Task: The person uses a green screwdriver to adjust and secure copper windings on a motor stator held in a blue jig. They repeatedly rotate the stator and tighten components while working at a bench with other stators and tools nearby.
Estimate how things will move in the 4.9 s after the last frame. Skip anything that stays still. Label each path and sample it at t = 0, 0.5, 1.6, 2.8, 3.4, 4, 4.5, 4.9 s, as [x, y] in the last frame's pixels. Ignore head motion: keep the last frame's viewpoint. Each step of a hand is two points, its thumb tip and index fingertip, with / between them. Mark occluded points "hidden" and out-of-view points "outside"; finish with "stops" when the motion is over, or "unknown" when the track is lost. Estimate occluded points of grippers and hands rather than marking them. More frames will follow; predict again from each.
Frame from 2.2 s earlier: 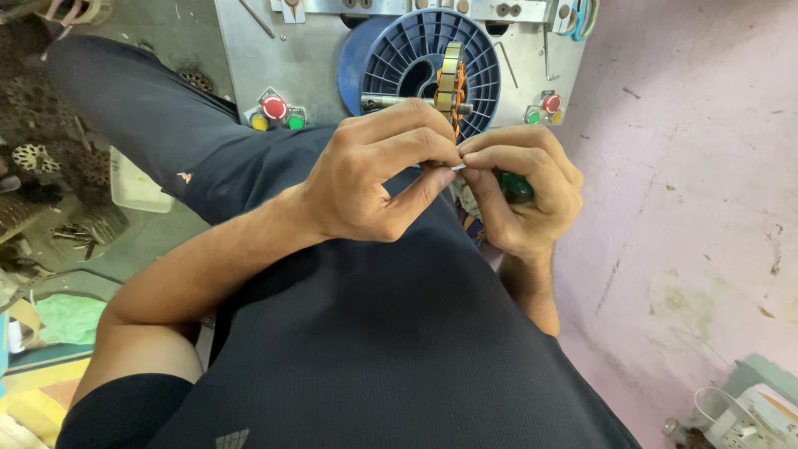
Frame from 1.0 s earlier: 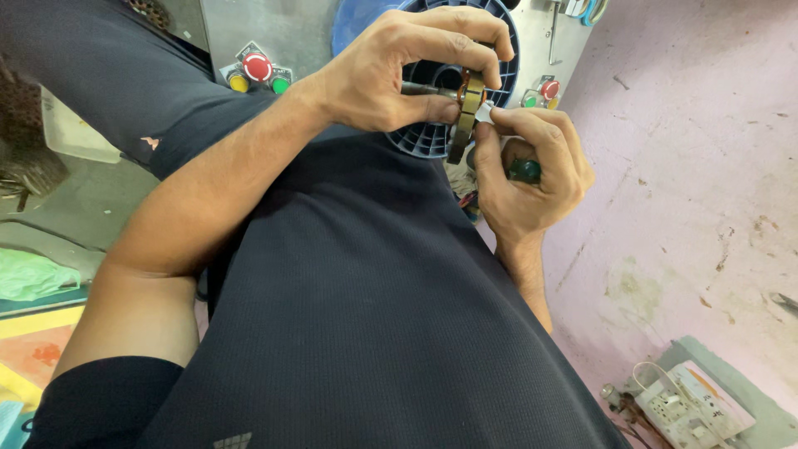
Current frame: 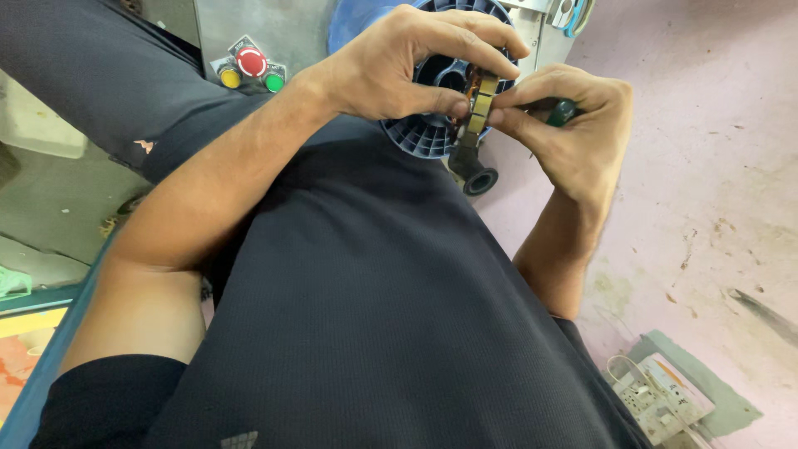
green-handled screwdriver: [559, 116] [564, 105] [612, 118] [559, 178] [568, 160] [589, 164] [527, 184] [504, 149]
left hand: [467, 128]/[506, 75] [473, 118]/[509, 75] [464, 173]/[533, 49] [477, 125]/[496, 91] [482, 122]/[504, 86] [481, 110]/[512, 71] [477, 127]/[499, 95] [478, 130]/[502, 88]
right hand: [489, 114]/[504, 105] [501, 107]/[519, 92] [623, 120]/[658, 104] [524, 151]/[580, 196] [531, 135]/[585, 173] [549, 133]/[635, 154] [501, 146]/[562, 209] [488, 131]/[514, 148]

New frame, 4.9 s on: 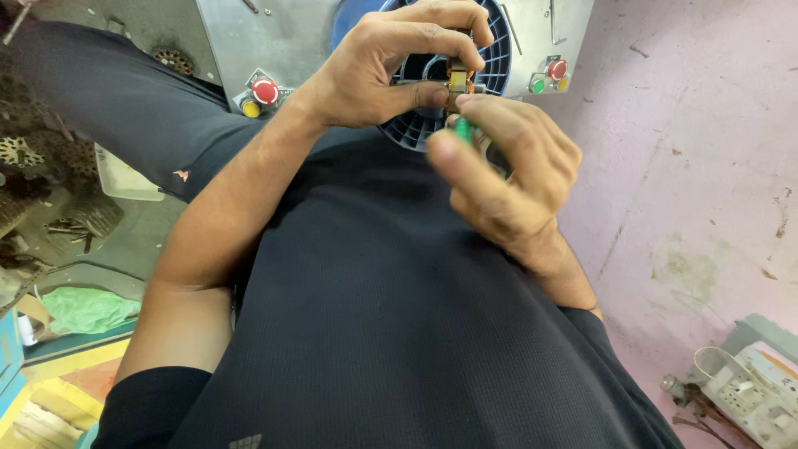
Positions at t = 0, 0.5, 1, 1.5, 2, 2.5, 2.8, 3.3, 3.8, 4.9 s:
copper-wound motor stator with shaft: [459, 87] [463, 96] [465, 92] [470, 82] [476, 80] [467, 62] [467, 62] [467, 62] [453, 99] [455, 99]
green-handled screwdriver: [463, 130] [552, 36] [598, 122] [521, 51] [516, 44] [579, 170] [532, 182] [530, 150] [509, 153] [495, 141]
small white insulation strip: hidden hidden hidden hidden hidden [520, 140] [489, 148] [487, 118] [471, 112] hidden
left hand: [454, 114]/[472, 64] [456, 109]/[472, 63] [452, 97]/[476, 40] [457, 102]/outside [462, 99]/[491, 1] [510, 154]/[516, 125] [480, 150]/[479, 139] [453, 115]/[456, 99] [449, 123]/[467, 75] [449, 110]/[465, 74]
right hand: [455, 113]/[455, 128] [527, 65]/outside [558, 99]/[675, 121] [509, 46]/[515, 35] [506, 40]/[509, 33] [536, 128]/[556, 128] [487, 134]/[511, 140] [488, 123]/[507, 117] [470, 117]/[486, 111] [469, 111]/[469, 104]

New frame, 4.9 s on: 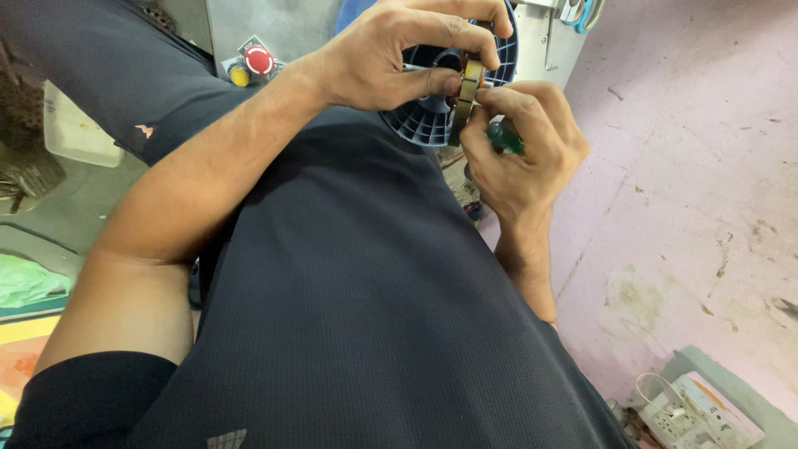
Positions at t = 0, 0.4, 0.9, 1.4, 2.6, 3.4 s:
green-handled screwdriver: [504, 136] [536, 98] [543, 83] [626, 95] [554, 155] [612, 117]
left hand: [465, 98]/[486, 63] [454, 106]/[489, 53] [460, 94]/[480, 55] [454, 160]/[507, 34] [467, 102]/[487, 66] [458, 94]/[487, 57]
right hand: [481, 104]/[484, 96] [478, 99]/[491, 83] [487, 90]/[507, 81] [635, 96]/[659, 83] [524, 133]/[580, 180] [556, 88]/[665, 113]

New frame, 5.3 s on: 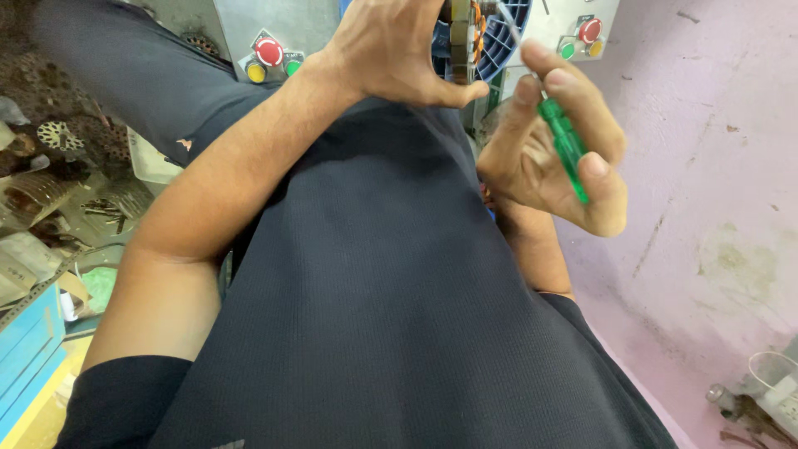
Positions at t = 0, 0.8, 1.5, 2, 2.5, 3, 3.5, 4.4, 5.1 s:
copper-wound motor stator with shaft: hidden [472, 31] [490, 33] [497, 14] outside outside outside [462, 26] [462, 41]
green-handled screwdriver: [557, 127] [517, 8] outside [545, 3] [546, 1] outside [559, 104] [539, 91] [525, 101]
small white insulation strip: hidden hidden hidden hidden hidden outside [484, 51] [492, 46] [483, 48]
right hand: [537, 73]/[599, 149] [554, 5]/outside outside outside outside outside [492, 53]/[504, 43] [496, 57]/[514, 43] [487, 59]/[496, 50]

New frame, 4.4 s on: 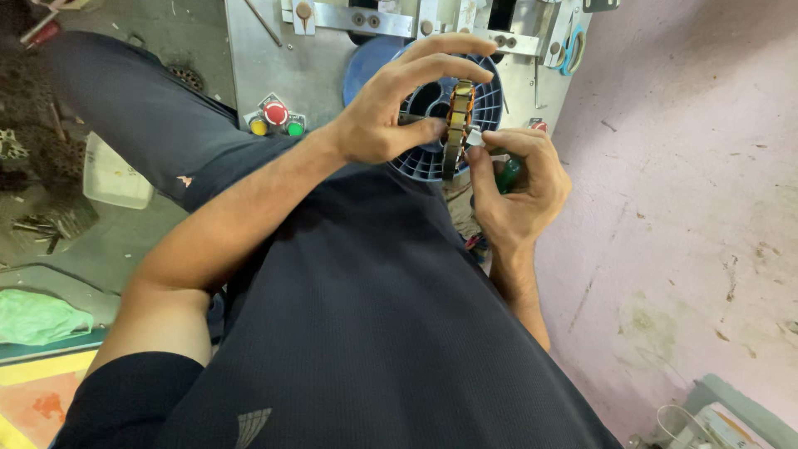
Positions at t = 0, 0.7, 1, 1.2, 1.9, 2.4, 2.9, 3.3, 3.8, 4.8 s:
copper-wound motor stator with shaft: [459, 125] [455, 133] [453, 133] [451, 134] [447, 137] [451, 129] [456, 131] [460, 138] stops
green-handled screwdriver: [507, 173] [497, 179] [494, 166] [511, 144] [515, 124] [516, 131] [555, 158] [528, 206] [516, 188] [554, 126]
left hand: [446, 131]/[484, 84] [448, 141]/[476, 112] [453, 135]/[477, 110] [450, 137]/[478, 109] [445, 149]/[479, 101] [446, 140]/[478, 82] [461, 188]/[493, 91] [449, 144]/[478, 103] [451, 159]/[471, 119] [456, 149]/[470, 113]
right hand: [477, 145]/[491, 139] [470, 145]/[479, 142] [472, 141]/[472, 136] [466, 143]/[472, 127] [470, 139]/[487, 124] [499, 138]/[522, 101] [541, 160]/[600, 154] [500, 177]/[574, 218] [483, 167]/[528, 201] [510, 130]/[586, 109]

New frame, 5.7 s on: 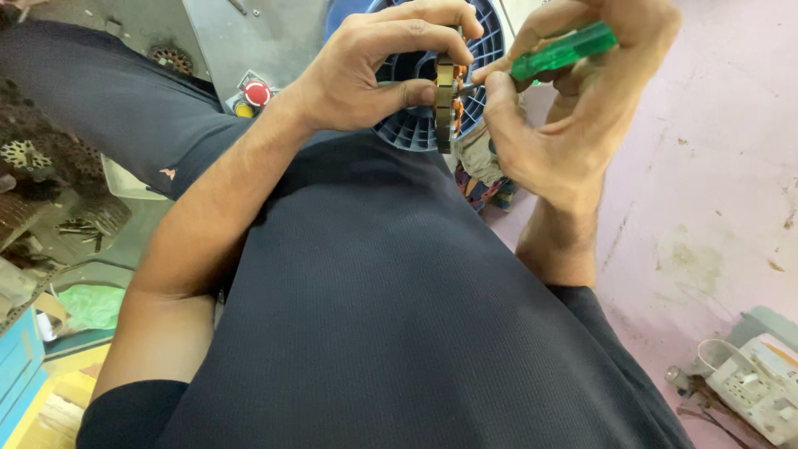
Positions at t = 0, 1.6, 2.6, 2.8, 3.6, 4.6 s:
copper-wound motor stator with shaft: [448, 96] [479, 79] [479, 79] [479, 79] [479, 79] [449, 92]
green-handled screwdriver: [546, 60] hidden hidden [588, 49] [546, 197] [516, 155]
small white insulation strip: hidden hidden hidden [569, 22] [475, 158] [469, 113]
left hand: [445, 107]/[454, 61] [281, 4]/outside [231, 141]/[207, 106] [252, 185]/[216, 141] [472, 166]/[469, 150] [424, 108]/[449, 52]

